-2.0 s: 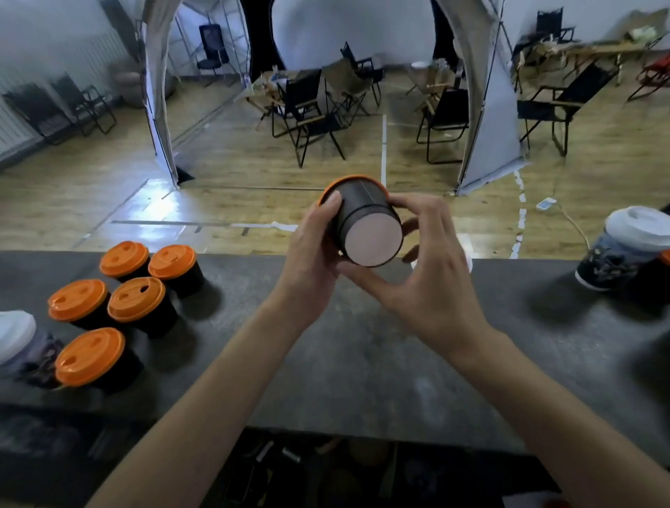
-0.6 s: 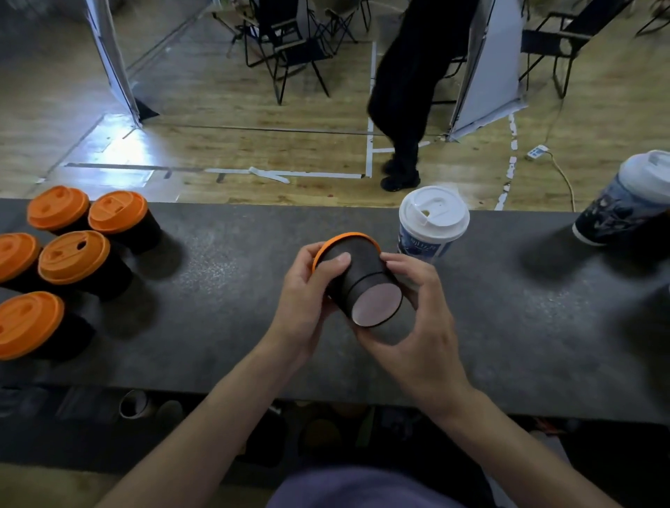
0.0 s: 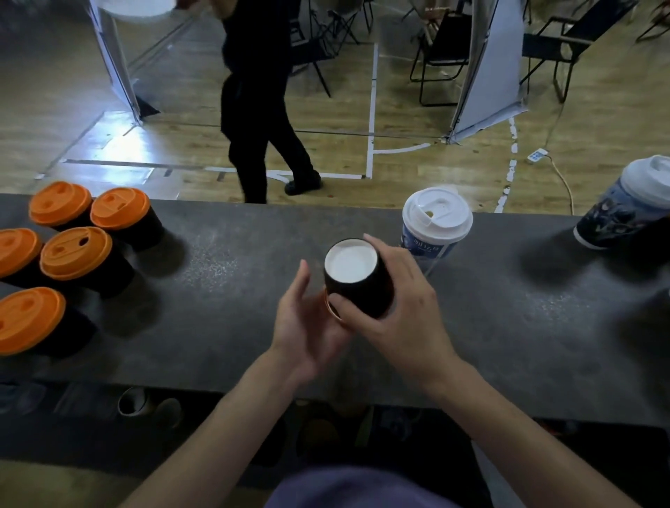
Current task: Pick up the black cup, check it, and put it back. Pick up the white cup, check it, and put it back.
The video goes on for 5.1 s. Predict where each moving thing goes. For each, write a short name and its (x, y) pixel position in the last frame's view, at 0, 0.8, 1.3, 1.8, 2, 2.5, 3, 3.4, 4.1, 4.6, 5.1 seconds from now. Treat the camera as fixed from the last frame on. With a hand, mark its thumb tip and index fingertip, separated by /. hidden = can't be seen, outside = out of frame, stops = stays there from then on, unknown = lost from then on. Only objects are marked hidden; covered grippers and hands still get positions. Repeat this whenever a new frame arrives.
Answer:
black cup with orange lid: (358, 281) (327, 275) (243, 239) (188, 216) stops
illustrated cup with white lid: (433, 228) (433, 228) (433, 228) (433, 228) (433, 228) (433, 228) (421, 267) (417, 271) (409, 272) stops
left hand: (308, 264)/(363, 274) (333, 278)/(316, 250) (271, 255)/(220, 214) (216, 229)/(155, 208) (228, 257)/(171, 241) (433, 237)/(401, 187) (384, 227)/(413, 226) (392, 223)/(424, 234) (393, 220)/(424, 237) (387, 224)/(420, 240) (385, 232)/(415, 239)
right hand: (334, 296)/(365, 237) (325, 312)/(358, 262) (292, 288)/(305, 243) (213, 249)/(218, 218) (230, 256)/(237, 225) (437, 301)/(446, 277) (387, 292)/(423, 252) (384, 302)/(403, 266) (380, 304)/(404, 262) (375, 304)/(400, 262) (371, 301)/(404, 256)

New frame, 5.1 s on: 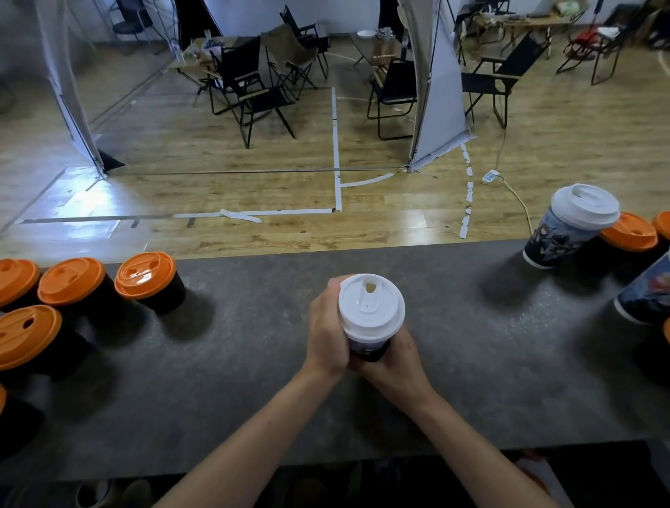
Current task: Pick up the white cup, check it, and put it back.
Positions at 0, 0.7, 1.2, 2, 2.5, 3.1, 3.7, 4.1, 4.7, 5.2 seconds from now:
left hand: (341, 282)/(370, 286) (344, 275)/(371, 292) (338, 275)/(366, 283) (341, 275)/(373, 293) (340, 279)/(369, 283) (336, 277)/(369, 289) (343, 271)/(378, 284) (351, 265)/(375, 283) (334, 277)/(366, 285) (335, 273)/(359, 291)

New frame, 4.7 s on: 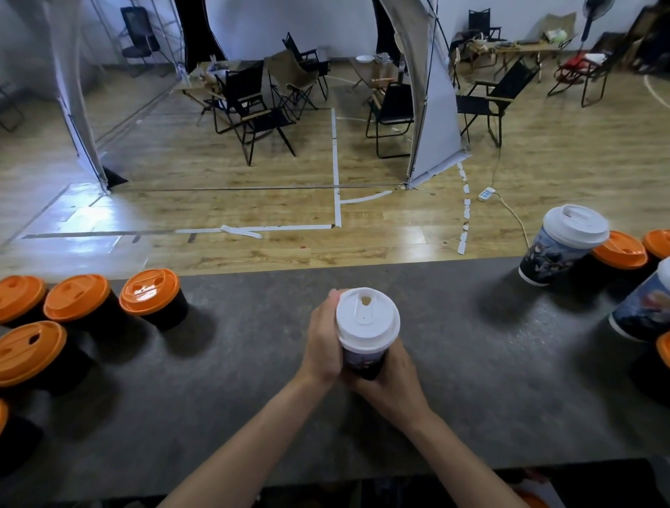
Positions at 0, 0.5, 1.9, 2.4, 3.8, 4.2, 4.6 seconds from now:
illustrated cup with white lid: (366, 330) (367, 330) (368, 332) (364, 309) (447, 276) (449, 268) (436, 278)
left hand: (334, 294)/(366, 302) (335, 290)/(359, 308) (346, 286)/(375, 305) (315, 248)/(333, 255) (465, 239)/(438, 231) (465, 235)/(461, 241) (434, 200)/(463, 233)
right hand: (338, 369)/(360, 319) (340, 365)/(365, 318) (346, 369)/(363, 321) (363, 352)/(389, 304) (449, 313)/(458, 302) (479, 286)/(417, 295) (443, 302)/(412, 305)

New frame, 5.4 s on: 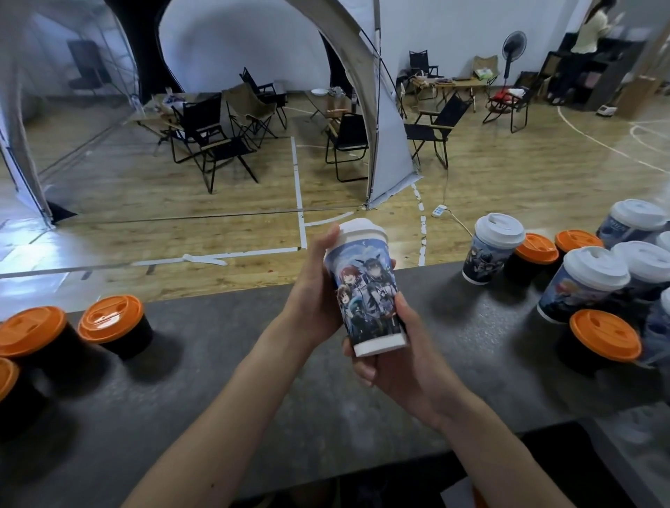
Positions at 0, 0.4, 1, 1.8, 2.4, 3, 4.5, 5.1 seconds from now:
illustrated cup with white lid: (365, 288) (364, 280) (356, 285) (346, 288) (340, 289) (338, 290) (334, 309) (318, 303)
left hand: (344, 227)/(387, 252) (333, 224)/(373, 248) (331, 225)/(369, 248) (327, 238)/(347, 247) (324, 239)/(341, 250) (311, 236)/(345, 252) (292, 307)/(341, 310) (300, 278)/(312, 284)
right hand: (387, 291)/(337, 317) (387, 289)/(337, 320) (378, 295)/(333, 335) (356, 304)/(348, 318) (356, 295)/(339, 315) (363, 305)/(327, 334) (318, 313)/(351, 278) (322, 344)/(349, 297)

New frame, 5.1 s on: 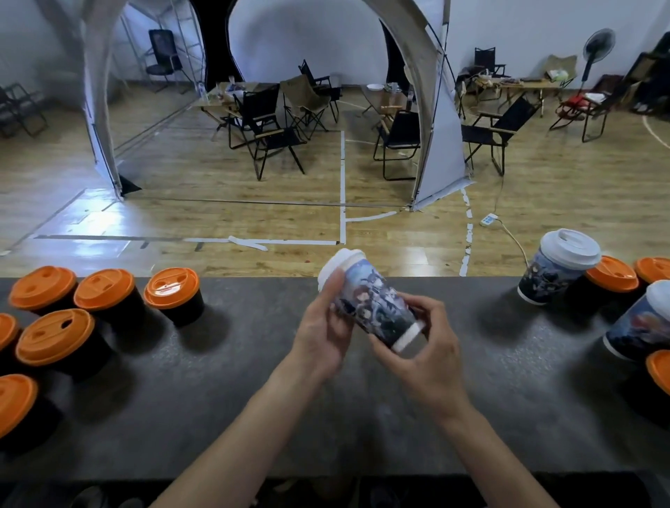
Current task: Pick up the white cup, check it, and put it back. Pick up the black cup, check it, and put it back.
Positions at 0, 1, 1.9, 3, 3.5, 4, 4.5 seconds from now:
illustrated cup with white lid: (370, 301) (128, 344) (140, 332) stops
black cup with orange lid: (655, 381) (655, 381) (655, 381) outside (490, 360) (430, 359) (425, 362)
left hand: (354, 274)/(362, 280) (166, 365)/(112, 341) (317, 351)/(309, 333) (587, 372)/(584, 342) (433, 331)/(456, 330) (391, 334)/(408, 331) (391, 320)/(417, 331)
right hand: (369, 342)/(402, 299) (156, 377)/(153, 325) (379, 332)/(381, 306) (644, 399)/outside (465, 385)/(478, 348) (400, 390)/(425, 341) (397, 387)/(418, 337)

